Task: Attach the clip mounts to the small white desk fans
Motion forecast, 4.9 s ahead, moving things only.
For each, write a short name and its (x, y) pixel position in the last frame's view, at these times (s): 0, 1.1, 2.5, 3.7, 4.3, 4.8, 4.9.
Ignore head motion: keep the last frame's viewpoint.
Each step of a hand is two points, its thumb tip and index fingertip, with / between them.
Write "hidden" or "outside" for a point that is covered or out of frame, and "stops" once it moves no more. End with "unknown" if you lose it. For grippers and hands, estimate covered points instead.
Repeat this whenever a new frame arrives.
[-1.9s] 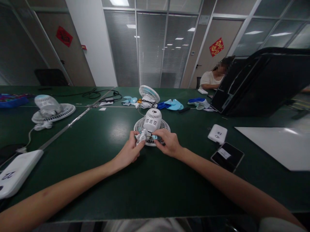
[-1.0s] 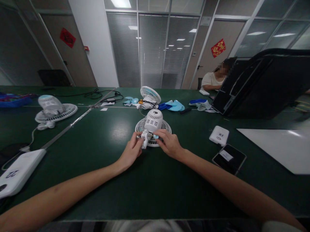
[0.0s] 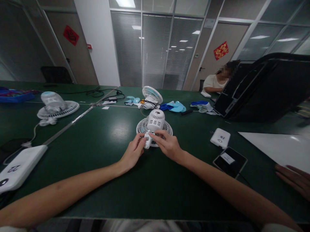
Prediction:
left hand: (146, 139)/(148, 138) (151, 143)/(148, 138) stops
right hand: (158, 140)/(151, 134) (158, 140)/(154, 134) (158, 139)/(155, 134) (158, 140)/(154, 135) (158, 139)/(157, 138) stops

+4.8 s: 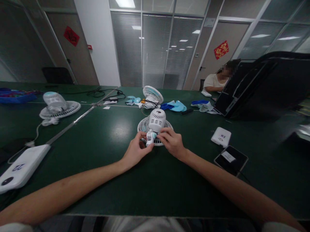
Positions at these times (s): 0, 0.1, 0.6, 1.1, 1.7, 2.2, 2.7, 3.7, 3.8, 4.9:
small white desk fan: (156, 126) (156, 126) (156, 126) (156, 126) (156, 126) (156, 126) (156, 126) (142, 121) (133, 117) (101, 108)
white clip mount: (150, 138) (149, 138) (150, 137) (150, 138) (150, 138) (149, 138) (150, 138) (123, 125) (116, 121) hidden
light blue knob screw: (154, 135) (154, 136) (154, 136) (154, 136) (154, 136) (154, 136) (154, 136) (124, 118) (116, 114) (102, 112)
left hand: (153, 144)/(149, 138) (153, 144)/(149, 137) (153, 144)/(149, 138) (152, 144)/(149, 138) (152, 144)/(149, 138) (152, 144)/(149, 138) (152, 144)/(149, 137) (127, 120)/(128, 117) (119, 117)/(119, 114) (104, 115)/(101, 109)

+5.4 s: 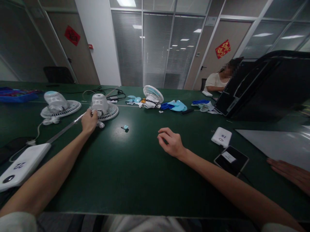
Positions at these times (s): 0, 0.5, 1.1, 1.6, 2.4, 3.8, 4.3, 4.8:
small white desk fan: (102, 108) (135, 115) (163, 128) stops
white clip mount: (100, 124) (124, 132) (142, 146) (141, 138) (143, 137) (148, 137) stops
light blue knob screw: (125, 128) (125, 128) (148, 149) (155, 146) (154, 144) (156, 137) stops
left hand: (96, 112)/(95, 114) (129, 120)/(128, 122) (144, 134)/(146, 136) (145, 141)/(143, 136) (149, 141)/(147, 137) (148, 140)/(152, 133) stops
right hand: (160, 138)/(159, 138) (159, 140)/(156, 138) (152, 153)/(146, 147) (156, 150)/(152, 144) (157, 147)/(153, 140) (160, 140)/(157, 133) (160, 141)/(155, 136) (160, 141)/(157, 137)

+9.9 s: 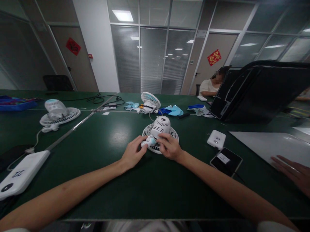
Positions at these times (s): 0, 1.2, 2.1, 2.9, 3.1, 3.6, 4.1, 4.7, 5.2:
small white desk fan: (161, 133) (161, 133) (161, 133) (161, 133) (161, 133) (157, 132) (117, 116) (96, 114) (96, 114)
light blue knob screw: (153, 141) (152, 141) (152, 140) (152, 141) (152, 141) (140, 132) (103, 117) (89, 117) (99, 133)
left hand: (148, 145)/(150, 139) (147, 143)/(149, 139) (146, 143)/(149, 138) (146, 144)/(149, 135) (148, 147)/(153, 136) (142, 134)/(145, 131) (106, 119)/(103, 116) (90, 118)/(86, 114) (89, 119)/(83, 121)
right hand: (162, 145)/(156, 141) (162, 145)/(156, 141) (161, 146)/(154, 143) (161, 146)/(154, 142) (159, 147)/(153, 139) (161, 146)/(154, 138) (160, 147)/(152, 140) (159, 145)/(153, 141) (170, 131)/(170, 128)

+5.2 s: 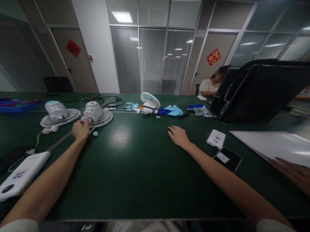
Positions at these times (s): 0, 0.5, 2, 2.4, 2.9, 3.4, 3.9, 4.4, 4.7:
small white desk fan: (96, 115) (106, 115) (153, 130) stops
white clip mount: hidden hidden (137, 145) (134, 134) (129, 134) (132, 137) (136, 138) (139, 135) (143, 135)
light blue knob screw: (95, 133) (95, 133) (141, 153) (142, 154) (141, 156) (158, 134) (155, 136) (151, 139) (153, 137)
left hand: (89, 120)/(83, 122) (103, 121)/(101, 123) (140, 142)/(139, 142) (133, 132)/(134, 131) (137, 133)/(133, 131) (138, 136)/(134, 129) (141, 138)/(139, 135) (141, 135)/(139, 133) (143, 139)/(143, 134)
right hand: (170, 131)/(169, 128) (170, 132)/(169, 128) (148, 162)/(143, 156) (147, 162)/(143, 159) (145, 159)/(141, 155) (158, 136)/(158, 133) (154, 138)/(153, 134) (149, 143)/(149, 137) (152, 140)/(152, 136)

